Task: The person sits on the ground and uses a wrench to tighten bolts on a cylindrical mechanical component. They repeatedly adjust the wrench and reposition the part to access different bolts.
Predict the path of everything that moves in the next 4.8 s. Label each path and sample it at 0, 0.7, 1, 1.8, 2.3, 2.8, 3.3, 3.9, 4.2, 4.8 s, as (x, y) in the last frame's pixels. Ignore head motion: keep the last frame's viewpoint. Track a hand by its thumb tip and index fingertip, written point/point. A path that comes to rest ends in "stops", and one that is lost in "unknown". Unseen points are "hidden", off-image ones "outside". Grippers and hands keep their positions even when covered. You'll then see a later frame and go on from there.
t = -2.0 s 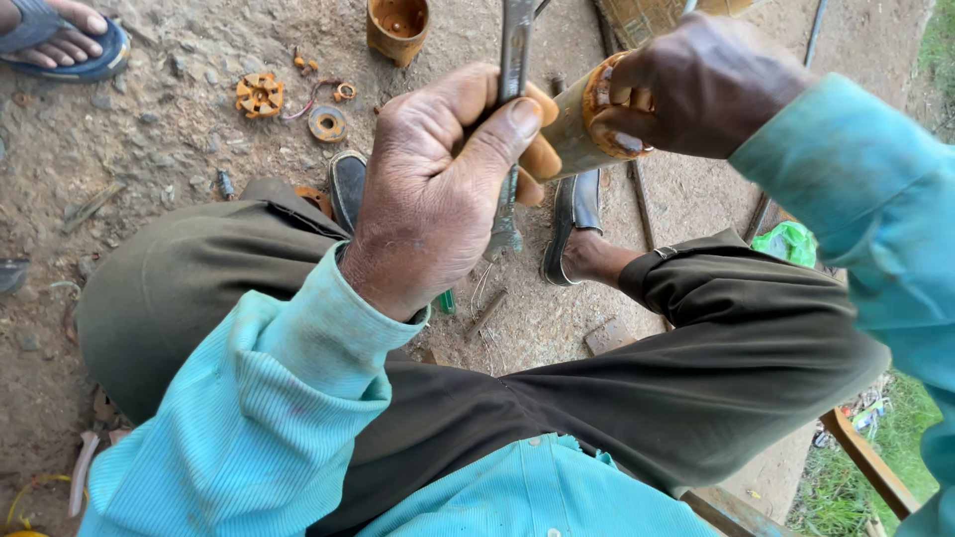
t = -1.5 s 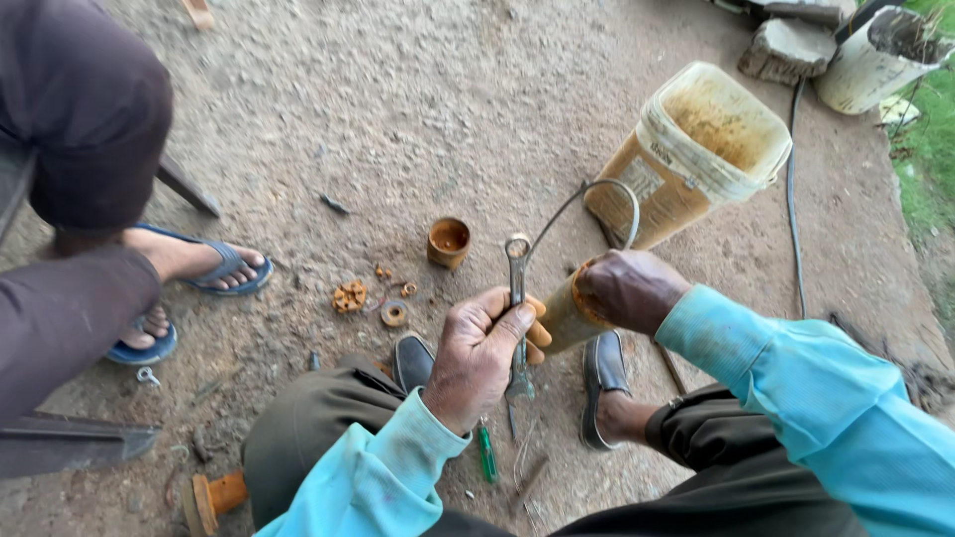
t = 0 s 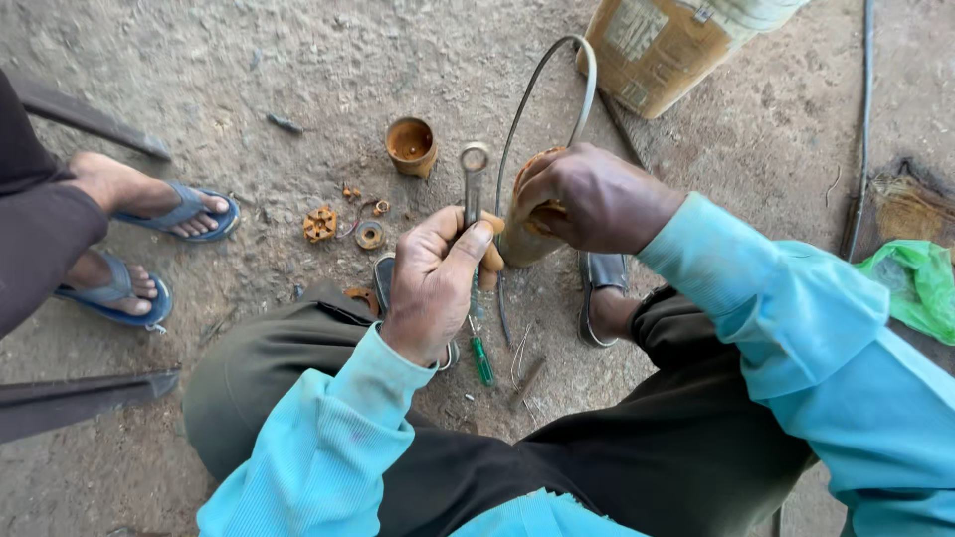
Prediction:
silver metal wrench: (473, 218) (512, 209) (511, 214) (521, 200) (509, 202) (518, 203) stops
rusty cylindrical pump motor with cable: (528, 224) (549, 212) (552, 212) (559, 214) (551, 223) (553, 228) (556, 217) stops
left hand: (485, 229)/(499, 233) (535, 215)/(528, 197) (539, 222)/(524, 204) (553, 222)/(546, 192) (540, 217)/(527, 207) (544, 215)/(534, 201) (551, 218)/(533, 207) (556, 220)/(530, 208) (554, 214)/(523, 208) (550, 210)/(527, 208)
right hand: (528, 224)/(515, 211) (608, 176)/(590, 159) (618, 193)/(604, 176) (591, 177)/(584, 142) (540, 167)/(537, 155) (541, 173)/(531, 156) (560, 166)/(544, 148) (544, 173)/(524, 154) (542, 170)/(531, 157) (528, 167)/(527, 148)

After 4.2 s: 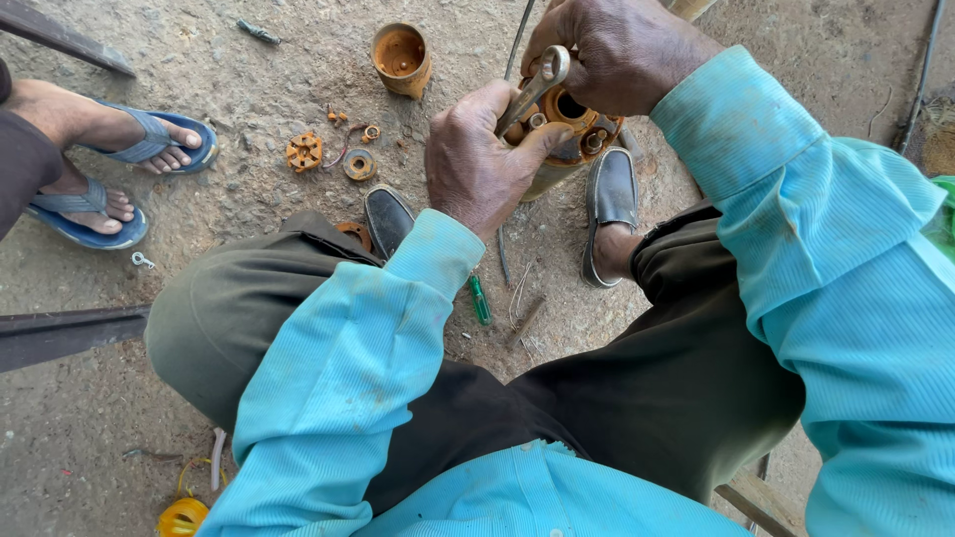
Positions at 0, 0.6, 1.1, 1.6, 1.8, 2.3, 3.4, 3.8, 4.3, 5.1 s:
silver metal wrench: (519, 106) (526, 110) (520, 101) (481, 93) (497, 41) (500, 17) (511, 64) (510, 65) (501, 62) (510, 70)
rusty cylindrical pump motor with cable: (564, 134) (567, 135) (566, 130) (557, 135) (556, 125) (556, 125) (576, 128) (574, 127) (585, 131) (587, 131)
left hand: (563, 130)/(527, 124) (558, 125)/(532, 123) (569, 127)/(537, 108) (530, 86)/(514, 67) (531, 48)/(520, 13) (518, 37)/(519, 32) (526, 80)/(506, 70) (530, 84)/(510, 69) (518, 88)/(495, 75) (522, 85)/(500, 76)
right hand: (551, 77)/(538, 61) (535, 73)/(534, 48) (537, 70)/(523, 52) (542, 62)/(529, 47) outside outside outside/(633, 4) (607, 33)/(611, 46) (573, 119)/(595, 59) (578, 127)/(603, 60)

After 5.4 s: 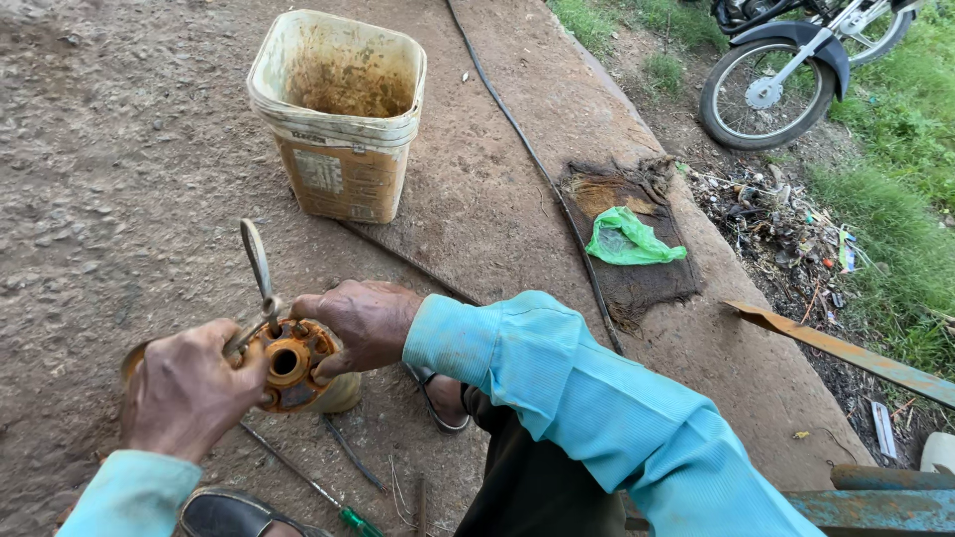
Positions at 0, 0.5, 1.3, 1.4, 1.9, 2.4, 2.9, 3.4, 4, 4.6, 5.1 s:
silver metal wrench: (239, 342) (239, 340) (243, 340) (246, 341) (246, 342) (239, 338) (240, 338) (236, 336) (243, 333) (244, 322) (245, 330)
rusty cylindrical pump motor with cable: (306, 371) (304, 372) (303, 371) (304, 370) (304, 371) (299, 372) (300, 372) (300, 372) (296, 372) (285, 380) (279, 381)
left hand: (252, 348)/(240, 354) (255, 350)/(238, 360) (259, 344)/(235, 355) (262, 348)/(243, 351) (263, 349)/(248, 347) (256, 348)/(245, 345) (252, 346)/(242, 358) (261, 341)/(240, 354) (260, 337)/(251, 343) (264, 332)/(245, 344) (267, 338)/(258, 333)

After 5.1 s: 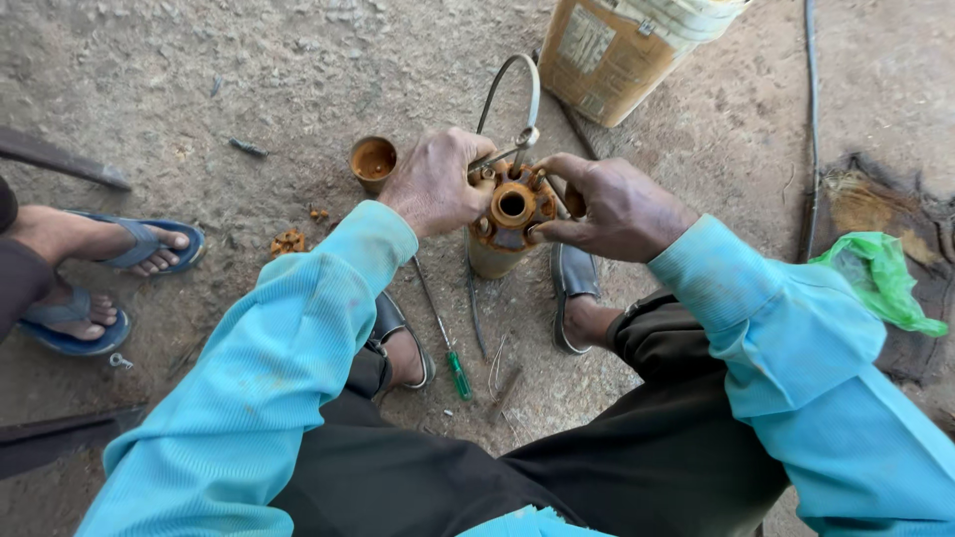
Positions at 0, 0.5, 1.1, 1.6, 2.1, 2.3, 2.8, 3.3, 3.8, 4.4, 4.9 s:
silver metal wrench: (482, 163) (478, 156) (483, 161) (482, 157) (486, 156) (482, 152) (476, 221) stops
left hand: (497, 180)/(489, 172) (501, 181)/(480, 172) (498, 179)/(487, 171) (500, 176)/(489, 171) (504, 175)/(485, 175) (499, 164)/(479, 172) (481, 232)/(485, 215) (486, 231)/(484, 208) (488, 232)/(483, 211) stops

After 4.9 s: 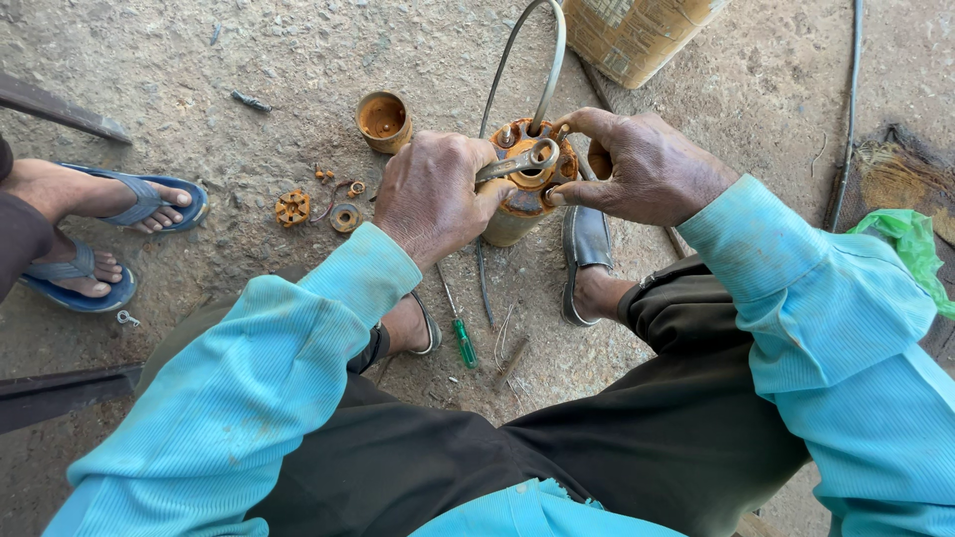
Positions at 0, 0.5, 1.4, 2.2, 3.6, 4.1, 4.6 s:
silver metal wrench: (491, 172) (489, 178) (493, 161) (345, 107) (355, 112) stops
rusty cylindrical pump motor with cable: (521, 189) (521, 189) (517, 188) (488, 192) (488, 194) (496, 189) (487, 194)
left hand: (508, 189)/(491, 171) (498, 192)/(505, 166) (504, 189)/(505, 166) (379, 126)/(372, 116) (389, 133)/(379, 125) stops
right hand: (560, 198)/(567, 130) (562, 198)/(567, 129) (557, 193)/(553, 103) (481, 185)/(497, 161) (492, 179)/(504, 158) (485, 189)/(528, 165) (478, 176)/(514, 162)

